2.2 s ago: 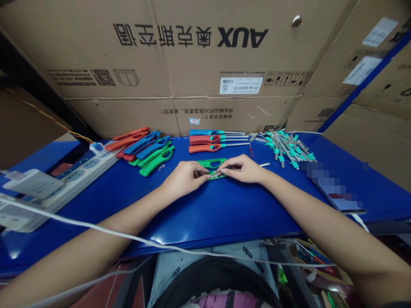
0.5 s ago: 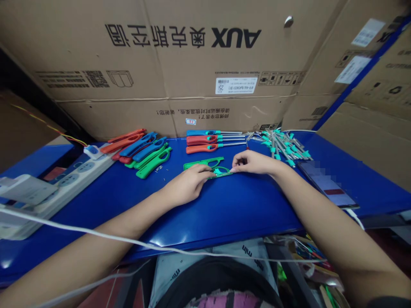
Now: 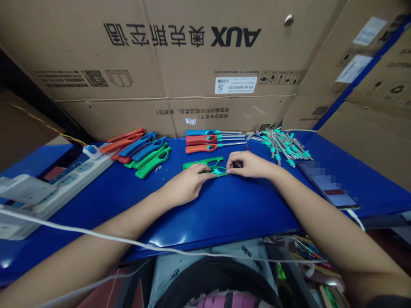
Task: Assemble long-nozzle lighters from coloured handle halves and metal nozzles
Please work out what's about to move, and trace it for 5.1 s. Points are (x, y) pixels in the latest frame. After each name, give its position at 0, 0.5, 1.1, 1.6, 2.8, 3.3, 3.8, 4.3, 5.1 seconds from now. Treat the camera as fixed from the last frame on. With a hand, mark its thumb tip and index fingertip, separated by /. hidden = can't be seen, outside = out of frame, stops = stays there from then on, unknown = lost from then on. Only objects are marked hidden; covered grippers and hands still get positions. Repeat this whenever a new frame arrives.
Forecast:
green handle cover half: (204, 163) (204, 163) (213, 156) (211, 169) stops
left hand: (204, 179)/(219, 177) (207, 179)/(217, 172) (203, 167)/(210, 153) (208, 176)/(212, 164) (207, 180)/(209, 171) (208, 179)/(209, 171) (208, 178)/(209, 171) (208, 179)/(209, 172) (205, 177)/(208, 170)
right hand: (227, 172)/(229, 172) (225, 164)/(218, 163) (226, 154)/(229, 155) (221, 173)/(215, 164) (220, 177)/(214, 168) (221, 176)/(215, 168) (221, 176)/(214, 168) (220, 176)/(215, 169) (225, 175)/(217, 169)

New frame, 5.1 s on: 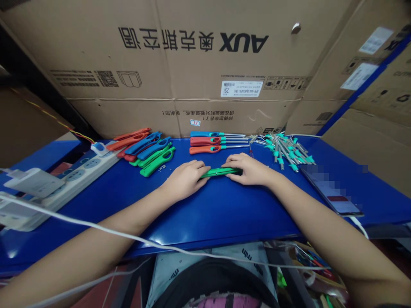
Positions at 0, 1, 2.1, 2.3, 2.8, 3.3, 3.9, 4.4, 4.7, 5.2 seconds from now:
green handle cover half: (215, 171) (213, 172) (221, 161) stops
left hand: (207, 178)/(211, 171) (210, 178)/(211, 170) (206, 178)/(205, 158) (207, 178)/(207, 159) (214, 182)/(221, 176) stops
right hand: (227, 176)/(220, 170) (227, 176)/(228, 172) (234, 164)/(236, 163) (235, 164)/(235, 161) (227, 175)/(224, 176) stops

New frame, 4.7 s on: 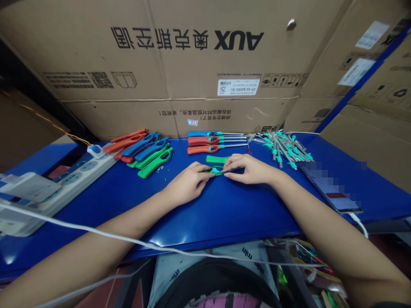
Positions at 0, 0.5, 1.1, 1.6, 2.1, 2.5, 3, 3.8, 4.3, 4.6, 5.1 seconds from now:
green handle cover half: (218, 159) (218, 159) (218, 159) (220, 159) (219, 156) (210, 167) (209, 171) (210, 173) (211, 172) (212, 170) (213, 167)
left hand: (208, 178)/(218, 176) (210, 180)/(219, 177) (210, 181)/(219, 178) (206, 179)/(216, 177) (208, 177)/(218, 175) (203, 171)/(211, 161) (204, 179)/(207, 169) (204, 178)/(207, 173) (201, 179)/(204, 174) (202, 178)/(205, 171) (205, 174)/(203, 171)
right hand: (227, 175)/(222, 176) (227, 176)/(222, 177) (226, 176)/(223, 178) (234, 159)/(231, 156) (233, 160)/(234, 160) (224, 169)/(224, 168) (223, 176)/(221, 170) (225, 176)/(225, 173) (228, 175)/(222, 170) (229, 174)/(224, 167) (227, 169)/(225, 166)

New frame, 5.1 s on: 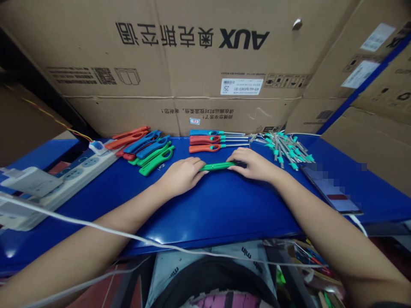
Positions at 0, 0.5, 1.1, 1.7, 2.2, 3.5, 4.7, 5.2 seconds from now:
green lighter body with metal nozzle: (219, 167) (220, 163) (216, 163) (215, 162) (219, 166) (215, 167) (213, 174) (224, 166)
green handle cover half: (215, 166) (216, 162) (210, 166) (209, 163) (215, 166) (210, 168) (209, 174) (217, 167)
left hand: (206, 173)/(205, 170) (206, 169)/(205, 168) (208, 164)/(210, 173) (211, 165)/(205, 173) (212, 173)/(212, 167) (209, 176)/(209, 163) (211, 179)/(204, 177) (213, 174)/(209, 167)
right hand: (229, 169)/(227, 166) (231, 164)/(231, 163) (226, 168)/(222, 162) (226, 167)/(221, 159) (227, 167)/(230, 164) (228, 169)/(227, 167) (224, 175)/(223, 176) (234, 164)/(233, 163)

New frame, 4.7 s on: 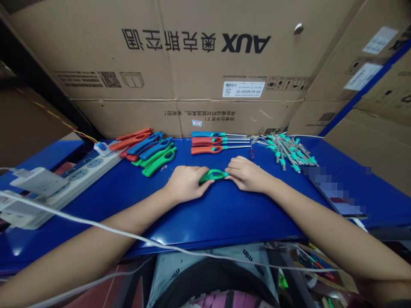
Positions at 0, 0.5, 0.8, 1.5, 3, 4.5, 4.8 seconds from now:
green lighter body with metal nozzle: (215, 175) (225, 168) (226, 171) (229, 174) (221, 178) (234, 176) (234, 176)
green handle cover half: (211, 175) (219, 169) (220, 172) (222, 174) (217, 179) (226, 177) (226, 177)
small red-handled screwdriver: (252, 152) (252, 152) (252, 152) (253, 150) (176, 156) (231, 152) (222, 160)
left hand: (213, 180)/(206, 178) (214, 176)/(211, 168) (213, 180)/(211, 171) (210, 178)/(217, 172) (216, 184)/(223, 176) (216, 169)/(214, 164) (209, 163)/(210, 161)
right hand: (226, 177)/(225, 177) (236, 166)/(235, 165) (237, 170)/(237, 167) (250, 154)/(249, 147) (190, 152)/(188, 153) (236, 134)/(232, 146) (223, 146)/(222, 156)

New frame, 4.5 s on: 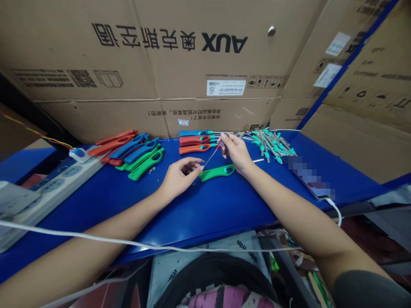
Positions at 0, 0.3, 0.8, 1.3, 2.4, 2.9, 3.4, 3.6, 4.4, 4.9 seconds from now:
green lighter body with metal nozzle: (225, 171) (225, 171) (225, 171) (225, 171) (223, 171) (223, 172) (222, 172) (223, 172) (219, 173) (215, 173)
small red-handled screwdriver: (217, 149) (209, 157) (206, 157) (219, 148) (215, 153) (212, 155) (211, 156) (214, 150) (211, 153) (207, 155)
left hand: (205, 167)/(203, 162) (198, 162)/(199, 160) (202, 163)/(203, 165) (206, 169)/(205, 167) (208, 178)/(206, 180) (211, 182)/(207, 185) (213, 181)/(209, 180) (212, 179)/(209, 173) (209, 181)/(209, 167) (207, 180)/(209, 172)
right hand: (221, 131)/(218, 143) (210, 144)/(210, 154) (209, 144)/(209, 153) (223, 132)/(223, 142) (216, 140)/(217, 150) (206, 152)/(204, 144) (211, 151)/(203, 135) (215, 145)/(209, 130) (210, 151)/(210, 136) (206, 156)/(204, 141)

